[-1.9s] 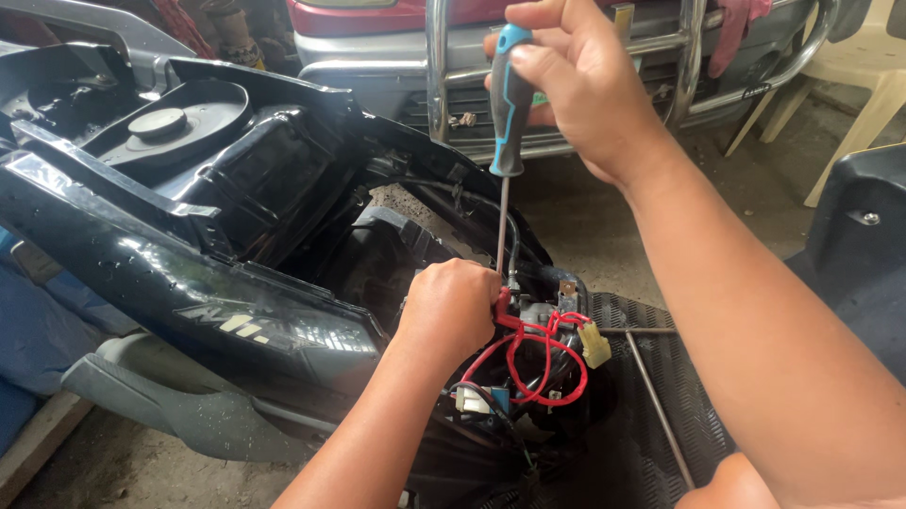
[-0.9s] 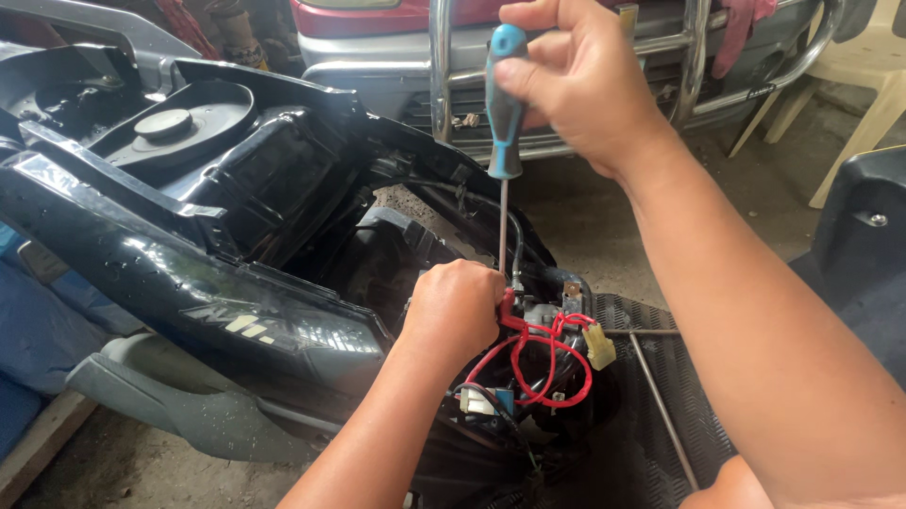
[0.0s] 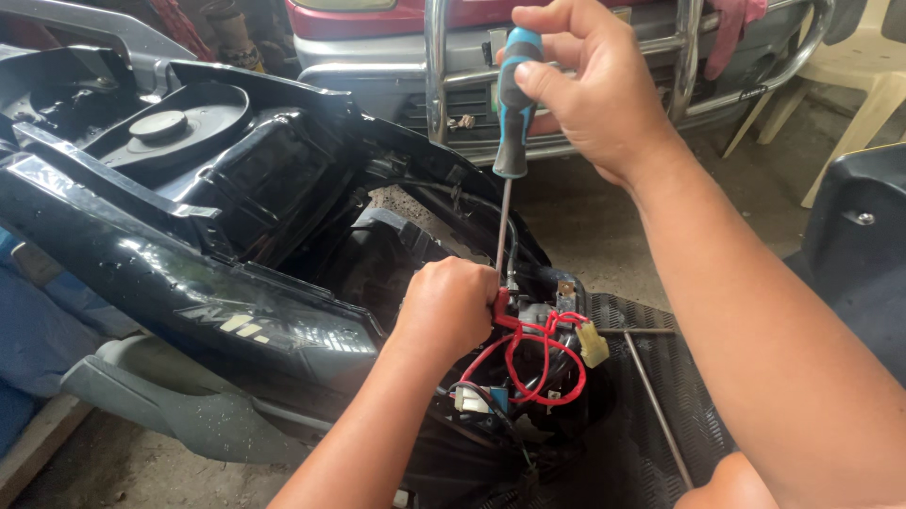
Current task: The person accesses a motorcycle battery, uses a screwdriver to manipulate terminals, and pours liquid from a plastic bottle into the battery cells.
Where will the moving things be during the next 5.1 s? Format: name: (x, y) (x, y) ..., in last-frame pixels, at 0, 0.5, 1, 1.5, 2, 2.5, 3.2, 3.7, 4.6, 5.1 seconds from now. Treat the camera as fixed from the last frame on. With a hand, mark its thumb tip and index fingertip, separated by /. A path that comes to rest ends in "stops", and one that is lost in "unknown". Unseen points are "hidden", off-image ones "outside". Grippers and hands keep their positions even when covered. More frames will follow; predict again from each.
blue and grey screwdriver: (510, 167) (528, 170) (530, 168) (522, 168) (519, 165) (524, 167) (509, 170) (513, 167) (508, 173) (509, 184)
left hand: (494, 300)/(481, 306) (502, 334)/(489, 313) (499, 333)/(494, 304) (494, 331)/(502, 296) (491, 326)/(504, 312) (488, 327)/(505, 308) (489, 327)/(504, 310) (492, 328)/(505, 309) (489, 323)/(505, 306) (489, 328)/(504, 301)
right hand: (519, 71)/(522, 21) (519, 80)/(527, 28) (521, 78)/(532, 29) (520, 77)/(527, 25) (499, 79)/(509, 24) (485, 82)/(509, 21) (489, 83)/(503, 26) (493, 86)/(517, 31) (459, 77)/(477, 102) (464, 80)/(481, 103)

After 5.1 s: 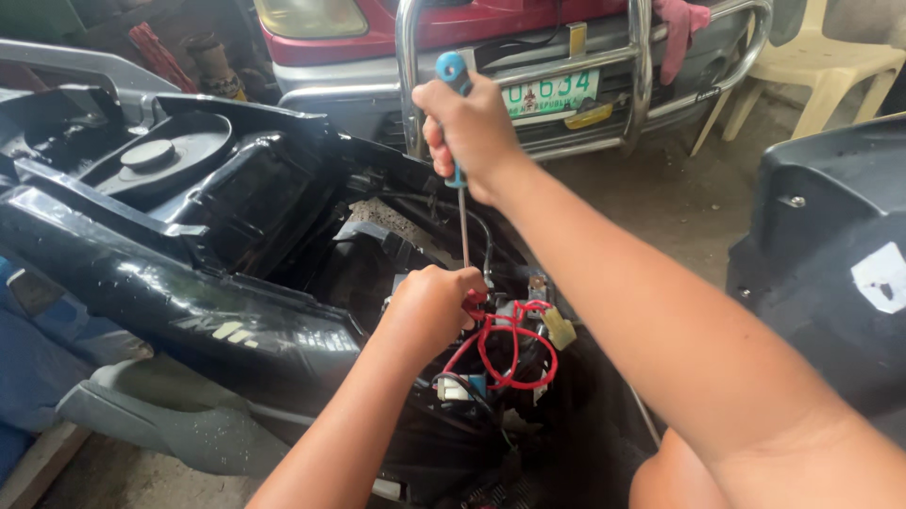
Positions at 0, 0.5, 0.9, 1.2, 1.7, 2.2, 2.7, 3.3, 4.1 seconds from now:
blue and grey screwdriver: (459, 180) (696, 181) (666, 363) (634, 392) (628, 418) (676, 377) stops
black motorcycle battery: (399, 284) (402, 288) (404, 291) (406, 293) (464, 310) (448, 317) (443, 318) (444, 325) (407, 337)
red battery cable with yellowish fuse holder: (514, 341) (527, 344) (538, 353) (538, 354) (536, 360) (536, 360) (520, 352) (503, 357) (488, 362)
left hand: (468, 320)/(480, 294) (480, 323)/(476, 296) (482, 328)/(483, 294) (480, 344)/(492, 275) (447, 355)/(445, 293) (420, 354)/(428, 297) (420, 361)/(430, 291) (423, 375)/(442, 293) (443, 352)/(449, 316)
right hand: (422, 91)/(440, 111) (666, 82)/(683, 67) (620, 287)/(624, 291) (593, 330)/(602, 337) (590, 370)/(608, 363) (578, 293)/(580, 292) (540, 303)/(521, 299) (511, 344)/(503, 312) (502, 359)/(491, 299)

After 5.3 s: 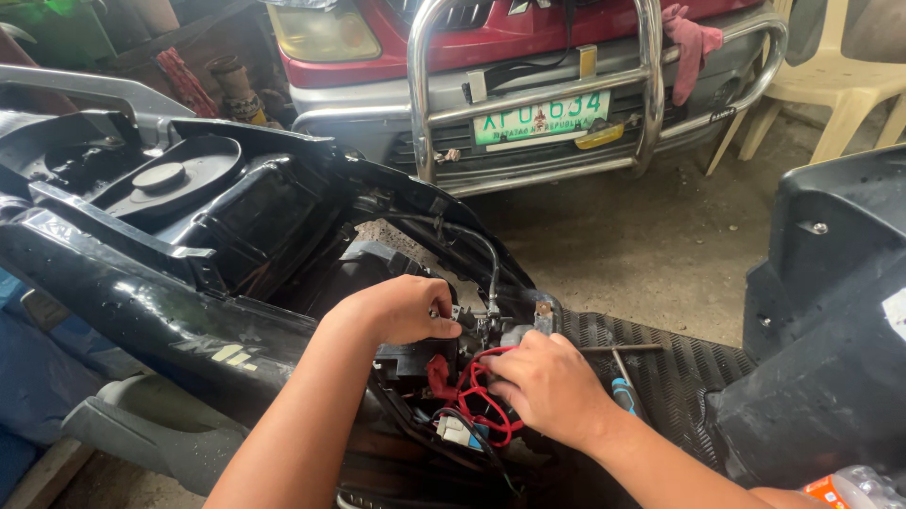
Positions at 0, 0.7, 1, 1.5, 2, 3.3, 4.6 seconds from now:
clear plastic bottle with orange label: (854, 491) (854, 491) (854, 491) (854, 491) (854, 491) (854, 491) (584, 274)
red battery cable with yellowish fuse holder: (481, 392) (487, 387) (489, 386) (500, 388) stops
left hand: (458, 334)/(443, 314) (460, 327)/(448, 304) (460, 325)/(448, 303) (461, 321)/(452, 304) (459, 316)/(451, 305) (469, 318)/(466, 307) (455, 307)/(453, 296)
right hand: (493, 392)/(487, 367) (512, 391)/(515, 375) (510, 386)/(515, 377) (562, 315)/(554, 302) (564, 309)/(563, 314) (795, 447)/(822, 408) (613, 274)/(597, 290)

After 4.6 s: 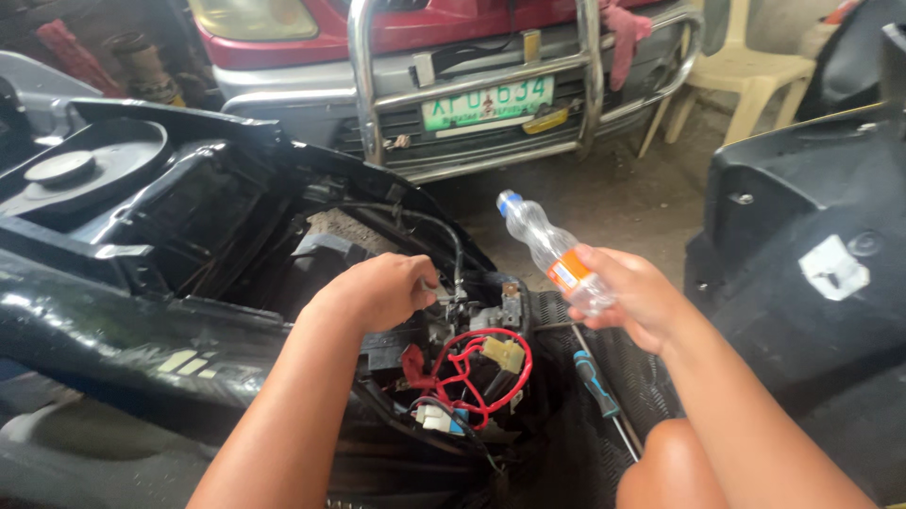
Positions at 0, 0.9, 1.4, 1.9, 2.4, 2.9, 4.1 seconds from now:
clear plastic bottle with orange label: (555, 254) (557, 255) (595, 282) (581, 224) (565, 218) (572, 233) (554, 206)
left hand: (432, 296)/(428, 285) (425, 292)/(418, 284) (427, 293)/(415, 289) (424, 292)/(415, 288) (417, 291)/(409, 285) (416, 291)/(406, 286) (426, 299)/(417, 289)
right hand: (585, 252)/(567, 269) (552, 300)/(549, 255) (571, 273)/(569, 281) (570, 245)/(594, 226) (559, 251)/(571, 232) (568, 261)/(578, 240) (533, 233)/(522, 219)

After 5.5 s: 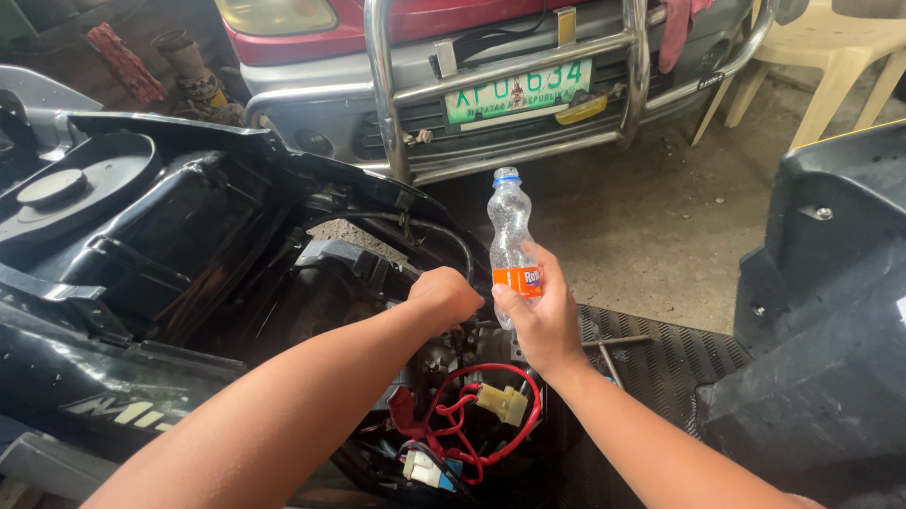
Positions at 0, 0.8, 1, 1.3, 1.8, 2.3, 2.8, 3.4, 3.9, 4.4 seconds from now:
left hand: (484, 300)/(459, 316) (484, 310)/(458, 321) (473, 307)/(460, 320) (486, 304)/(457, 319) (484, 312)/(463, 316) (483, 299)/(458, 311) (484, 298)/(456, 306) (461, 300)/(471, 287) (457, 329)/(487, 327) (458, 322)/(467, 318)

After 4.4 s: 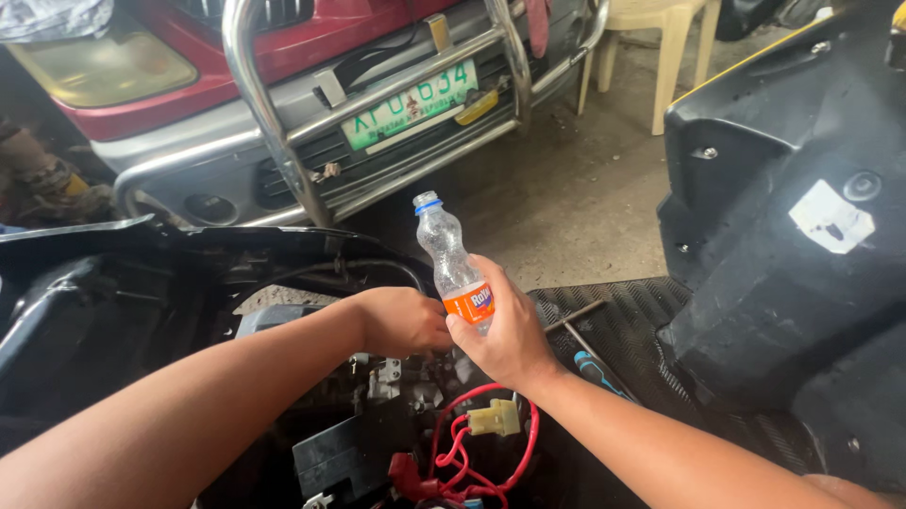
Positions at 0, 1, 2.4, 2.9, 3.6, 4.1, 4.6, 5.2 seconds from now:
clear plastic bottle with orange label: (456, 269) (454, 265) (458, 255) (461, 254) (460, 257) (460, 254) (456, 257) (358, 252)
left hand: (425, 353)/(433, 346) (423, 344)/(425, 338) (426, 347)/(434, 343) (425, 354)/(432, 344) (421, 347)/(427, 343) (421, 342)/(435, 338) (429, 349)/(453, 306) (398, 272)/(337, 251)
right hand: (454, 319)/(475, 257) (452, 316)/(470, 257) (451, 304)/(475, 249) (454, 303)/(477, 249) (454, 304)/(476, 249) (456, 304)/(477, 249) (451, 304)/(473, 246) (426, 319)/(449, 323)

